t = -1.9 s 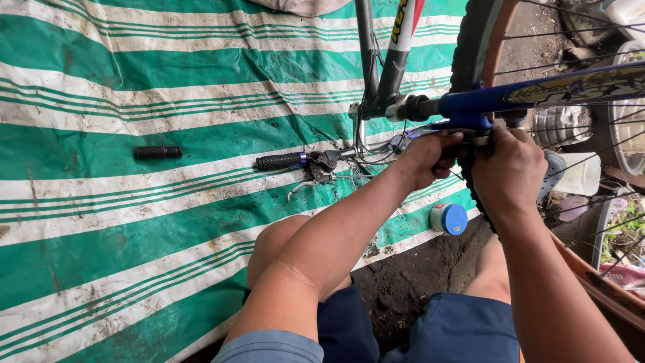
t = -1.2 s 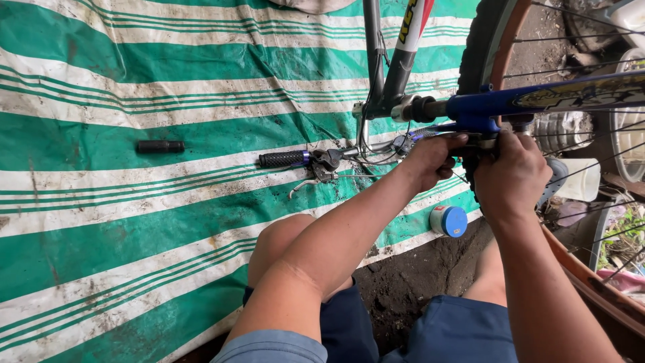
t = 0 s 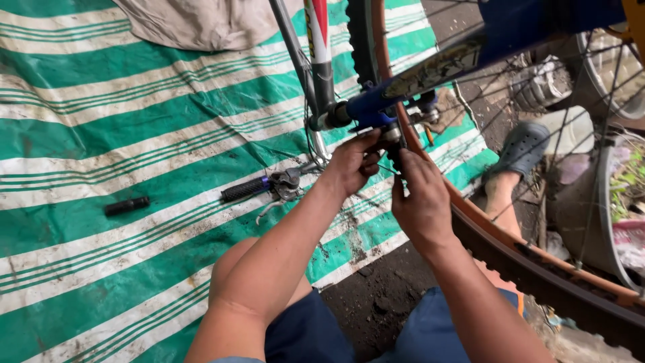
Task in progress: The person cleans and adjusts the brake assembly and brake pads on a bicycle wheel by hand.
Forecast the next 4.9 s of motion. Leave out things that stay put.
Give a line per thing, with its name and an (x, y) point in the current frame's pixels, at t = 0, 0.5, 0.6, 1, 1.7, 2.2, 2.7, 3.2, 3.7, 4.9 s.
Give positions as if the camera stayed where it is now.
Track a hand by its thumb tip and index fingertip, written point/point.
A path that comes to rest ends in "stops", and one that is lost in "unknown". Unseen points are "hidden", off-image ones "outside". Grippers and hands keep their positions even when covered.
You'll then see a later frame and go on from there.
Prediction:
dark brake pad with threaded post: (402, 134) (405, 121) (406, 121) (406, 120) (406, 119) (399, 118) (393, 122) (386, 115) (385, 116) (394, 123)
left hand: (383, 128)/(382, 130) (383, 132)/(373, 136) (385, 134)/(377, 135) (387, 133)/(385, 134) (389, 129)/(381, 139) (379, 136)/(370, 140) (370, 136)/(375, 141) (371, 143)/(375, 136) (377, 143)/(368, 137) (381, 143)/(372, 136)
right hand: (398, 174)/(399, 150) (397, 139)/(406, 130) (401, 142)/(408, 136) (406, 139)/(409, 135) (411, 135)/(412, 130) (405, 137)/(404, 129) (393, 140)/(394, 137) (390, 141)/(392, 132) (387, 146)/(391, 139) (398, 146)/(398, 137)

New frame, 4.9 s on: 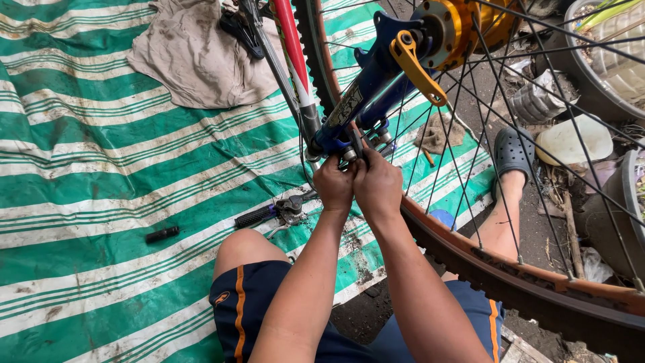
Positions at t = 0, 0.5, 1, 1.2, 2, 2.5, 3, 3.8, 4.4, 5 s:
dark brake pad with threaded post: (356, 140) (354, 141) hidden hidden hidden hidden (370, 228) (380, 248) (380, 253) (377, 279)
small metal nut: hidden hidden hidden hidden hidden (365, 183) (370, 237) (373, 256) (350, 266) (370, 288)
left hand: (355, 160)/(346, 155) (352, 159)/(345, 155) (349, 156)/(345, 154) (350, 157)/(345, 154) (365, 161)/(339, 161) (367, 186)/(363, 184) (365, 240)/(369, 233) (373, 263)/(372, 253) (351, 273)/(346, 262) (367, 293)/(365, 285)
right hand: (361, 159)/(362, 152) (359, 156)/(359, 149) (359, 149)/(359, 152) (351, 137)/(352, 145) (374, 149)/(371, 145) (386, 194)/(386, 189) (371, 248)/(362, 238) (377, 269)/(371, 256) (379, 275)/(372, 262) (379, 299)/(368, 288)

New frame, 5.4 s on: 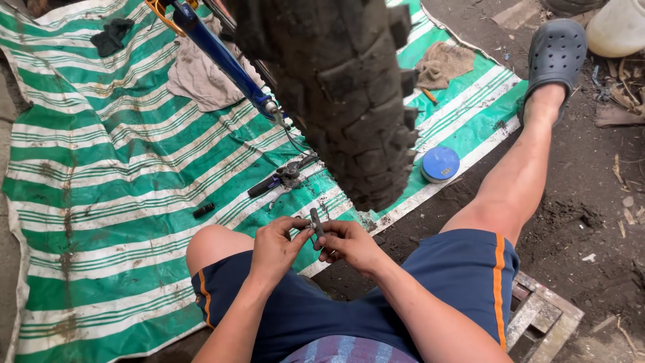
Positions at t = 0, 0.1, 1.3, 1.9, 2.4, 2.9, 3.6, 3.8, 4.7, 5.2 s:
dark brake pad with threaded post: (316, 223) (324, 225) (345, 228) (381, 219) (378, 212) (361, 221) (337, 234) stops
small metal nut: (308, 226) hidden hidden (372, 222) hidden hidden hidden hidden (333, 241) (331, 241)
left hand: (311, 231)/(311, 223) (320, 232)/(321, 226) (342, 237)/(342, 229) (378, 228)/(373, 213) (345, 231)/(351, 223) (319, 228)/(322, 210) (305, 245)/(306, 227) (307, 246)/(306, 229) (334, 246)/(331, 234) (330, 248)/(328, 241)
right hand: (318, 239)/(312, 232) (327, 241)/(319, 234) (347, 241)/(339, 234) (385, 227)/(370, 221) (386, 224)/(376, 215) (357, 233)/(350, 231) (350, 247)/(340, 240) (350, 248)/(340, 241) (350, 250)/(343, 235) (350, 250)/(344, 237)

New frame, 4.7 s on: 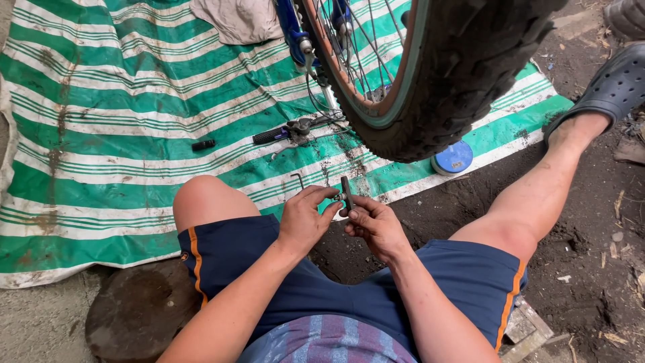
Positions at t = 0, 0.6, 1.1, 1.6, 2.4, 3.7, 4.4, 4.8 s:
dark brake pad with threaded post: (347, 194) (344, 194) (346, 190) hidden hidden (320, 45) hidden hidden
left hand: (337, 203)/(337, 191) (333, 204)/(332, 197) (312, 183)/(319, 195) (294, 133)/(290, 143) (247, 110)/(248, 110) (306, 40)/(310, 43) (316, 30)/(316, 37) (311, 33)/(319, 38)
right hand: (350, 213)/(346, 197) (350, 212)/(346, 199) (351, 204)/(347, 196) (318, 163)/(318, 152) (366, 133)/(363, 133) (346, 37)/(331, 36) (353, 36)/(326, 28) (342, 48)/(317, 37)

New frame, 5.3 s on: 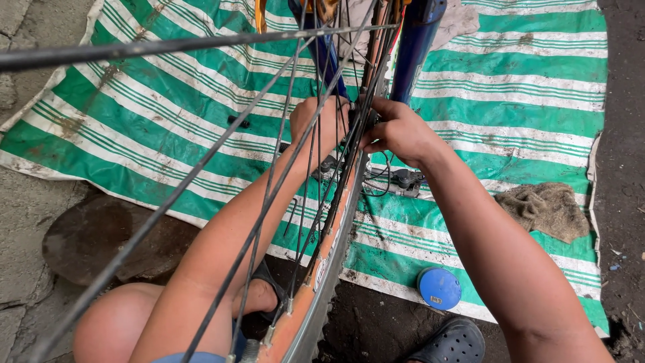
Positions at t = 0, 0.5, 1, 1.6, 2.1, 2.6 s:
left hand: (345, 105)/(347, 105) (342, 108)/(327, 128) (331, 101)/(321, 123) (328, 100)/(329, 102) (332, 98)/(335, 101) (331, 102)/(336, 107)
right hand: (368, 138)/(355, 104) (365, 185)/(360, 177) (356, 151)/(350, 156) (357, 145)/(347, 145) (358, 162)/(357, 163) (367, 123)/(347, 108)

